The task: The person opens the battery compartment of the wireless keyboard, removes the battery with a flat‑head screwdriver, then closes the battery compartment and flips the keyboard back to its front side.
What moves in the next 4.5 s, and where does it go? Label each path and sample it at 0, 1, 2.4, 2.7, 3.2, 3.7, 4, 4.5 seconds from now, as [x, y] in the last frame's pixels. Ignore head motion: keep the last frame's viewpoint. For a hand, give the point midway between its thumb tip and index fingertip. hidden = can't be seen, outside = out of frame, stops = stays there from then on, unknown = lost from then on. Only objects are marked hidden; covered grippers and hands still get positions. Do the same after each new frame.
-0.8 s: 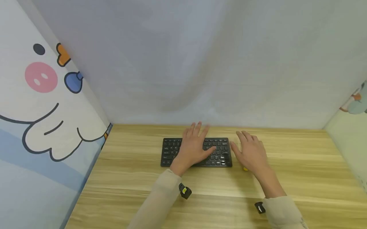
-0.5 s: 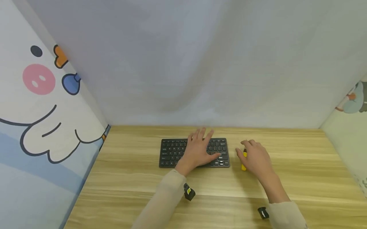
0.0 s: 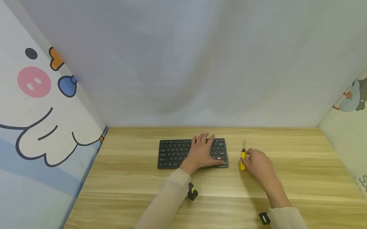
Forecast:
black wireless keyboard: [193, 154] [194, 153] [200, 149] [204, 146] [202, 143] [198, 141] [195, 141] [191, 143]
yellow-handled screwdriver: [243, 156] [244, 152] [244, 155] [244, 154] [242, 154] [241, 154] [240, 153] [219, 153]
left hand: [215, 145] [217, 149] [219, 139] [218, 135] [208, 125] [199, 120] [191, 121] [185, 125]
right hand: [238, 154] [241, 156] [240, 155] [240, 154] [240, 155] [240, 155] [240, 152] [220, 147]

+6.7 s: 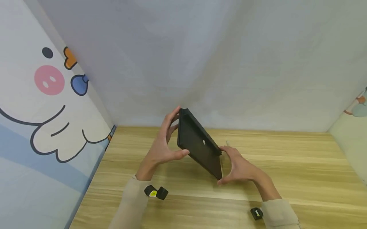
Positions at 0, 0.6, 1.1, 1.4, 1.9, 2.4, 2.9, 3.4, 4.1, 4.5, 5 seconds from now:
black wireless keyboard: [201, 146] [197, 148] [196, 151] [194, 152] [194, 154] [195, 157] stops
left hand: [182, 127] [173, 135] [166, 142] [164, 145] [163, 149] [165, 153] [167, 154] [167, 155] [172, 148] [181, 146] [192, 145]
right hand: [214, 161] [218, 158] [221, 156] [221, 155] [220, 155] [220, 156] [220, 156] [221, 156] [221, 147] [217, 146] [214, 146]

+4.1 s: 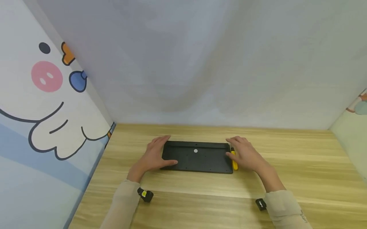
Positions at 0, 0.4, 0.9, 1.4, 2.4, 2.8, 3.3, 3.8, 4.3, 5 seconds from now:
black battery cover: [220, 146] [220, 146] [220, 146] [220, 146] [215, 146] [214, 146] [215, 144] [216, 144] [215, 144] [214, 135]
left hand: [172, 146] [181, 144] [192, 143] [195, 145] stops
right hand: [221, 145] [218, 145] [215, 144] [214, 145] [212, 145] [212, 144] [212, 144] [213, 142] [213, 142] [211, 136]

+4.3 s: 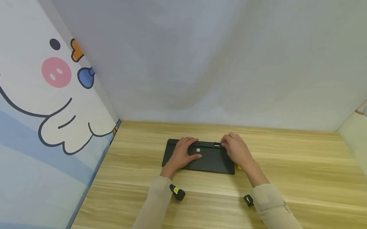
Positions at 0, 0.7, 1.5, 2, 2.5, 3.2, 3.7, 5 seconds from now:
yellow-handled screwdriver: [239, 166] [239, 166] [239, 166] [239, 166] [239, 166] [239, 166] [238, 152] [237, 143]
black battery cover: [220, 144] [219, 135] stops
right hand: [218, 142] [216, 135] [216, 136] [217, 136] [219, 135] [232, 144] [233, 151] [237, 140]

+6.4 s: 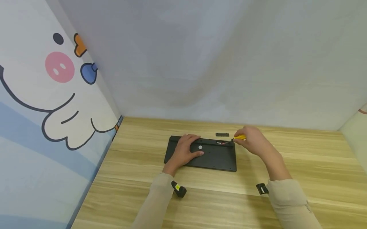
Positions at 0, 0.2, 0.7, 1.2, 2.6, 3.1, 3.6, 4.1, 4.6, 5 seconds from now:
yellow-handled screwdriver: [235, 139] [234, 138] [232, 138] [238, 140] [239, 141] [241, 142] [241, 144] [241, 141] stops

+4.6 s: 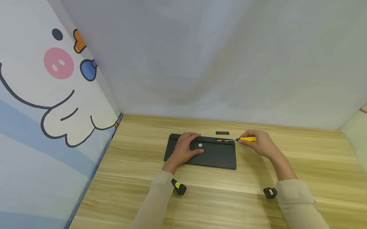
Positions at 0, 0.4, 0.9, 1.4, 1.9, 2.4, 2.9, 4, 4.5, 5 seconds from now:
yellow-handled screwdriver: [240, 139] [239, 139] [241, 140] [242, 140] [244, 139] [245, 139] [250, 140] [258, 154] stops
right hand: [233, 139] [233, 138] [235, 139] [236, 139] [237, 138] [239, 139] [243, 141] [250, 151] [250, 150] [247, 141]

